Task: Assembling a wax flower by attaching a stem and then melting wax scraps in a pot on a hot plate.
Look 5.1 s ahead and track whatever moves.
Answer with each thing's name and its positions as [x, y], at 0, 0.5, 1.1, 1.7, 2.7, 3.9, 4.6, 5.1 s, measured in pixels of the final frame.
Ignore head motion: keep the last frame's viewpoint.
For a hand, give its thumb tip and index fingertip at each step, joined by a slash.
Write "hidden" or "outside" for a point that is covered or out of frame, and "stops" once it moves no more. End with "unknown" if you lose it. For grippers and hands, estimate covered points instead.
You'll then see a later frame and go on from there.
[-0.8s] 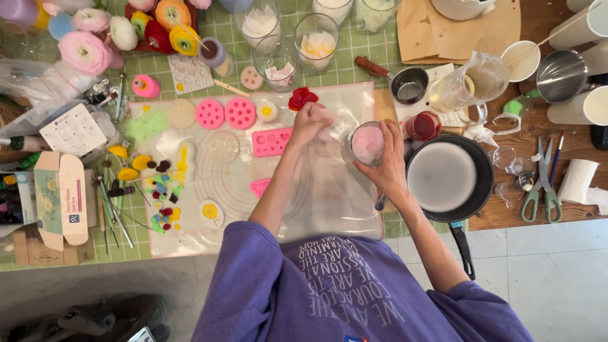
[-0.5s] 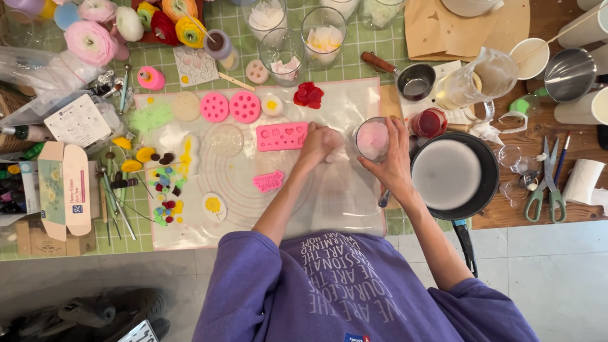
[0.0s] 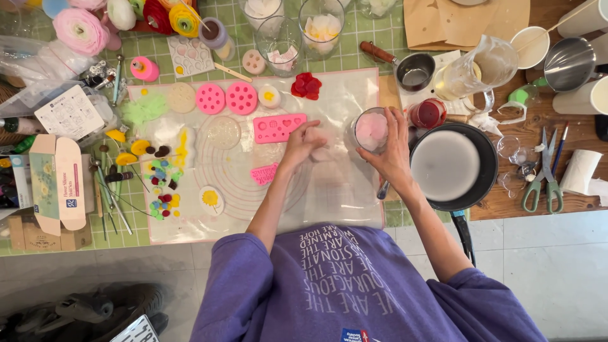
clear glass with pink wax petals: [371, 131] [371, 104] [349, 64] [353, 49] stops
pale pink wax scraps: [320, 144] [327, 153] [277, 98] [330, 95] [443, 159] [534, 132] outside outside
black saucepan with teal-trimmed handle: [452, 166] [452, 166] [452, 166] [452, 166] [452, 166] [531, 126] outside outside
left hand: [325, 141]/[320, 121] [329, 151]/[324, 134] [274, 96]/[272, 90] [333, 100]/[323, 83] [432, 129]/[431, 138] [340, 120]/[351, 120] [351, 94]/[363, 95] [376, 88]/[389, 90]
right hand: [359, 152]/[388, 108] [356, 125]/[391, 72] [334, 84]/[363, 26] [357, 81]/[335, 66] [502, 185]/[487, 169] [534, 231]/[531, 247] outside outside/[497, 13]

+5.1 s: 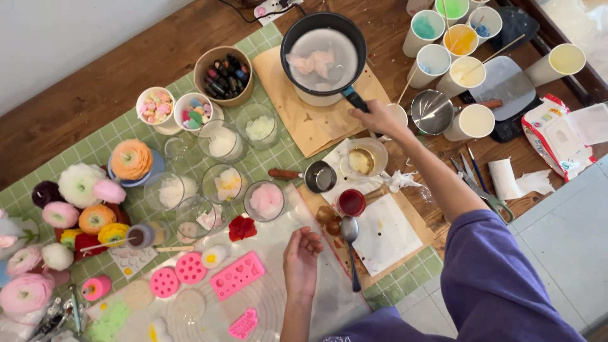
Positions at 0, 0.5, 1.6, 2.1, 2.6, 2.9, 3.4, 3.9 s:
black saucepan with teal-trimmed handle: [323, 54] [337, 65] stops
left hand: [296, 233]/[308, 229] [282, 225]/[294, 221] [249, 222]/[261, 218] [238, 245]/[249, 239] [203, 300]/[214, 293] [220, 303]/[232, 297] [301, 201]/[300, 191] [305, 165]/[308, 167]
right hand: [350, 111]/[367, 123] [374, 76]/[373, 76] [363, 90]/[358, 92] [383, 74]/[379, 74] [443, 187]/[440, 182] [350, 212]/[347, 206] [355, 215]/[353, 210] [432, 228]/[426, 224]

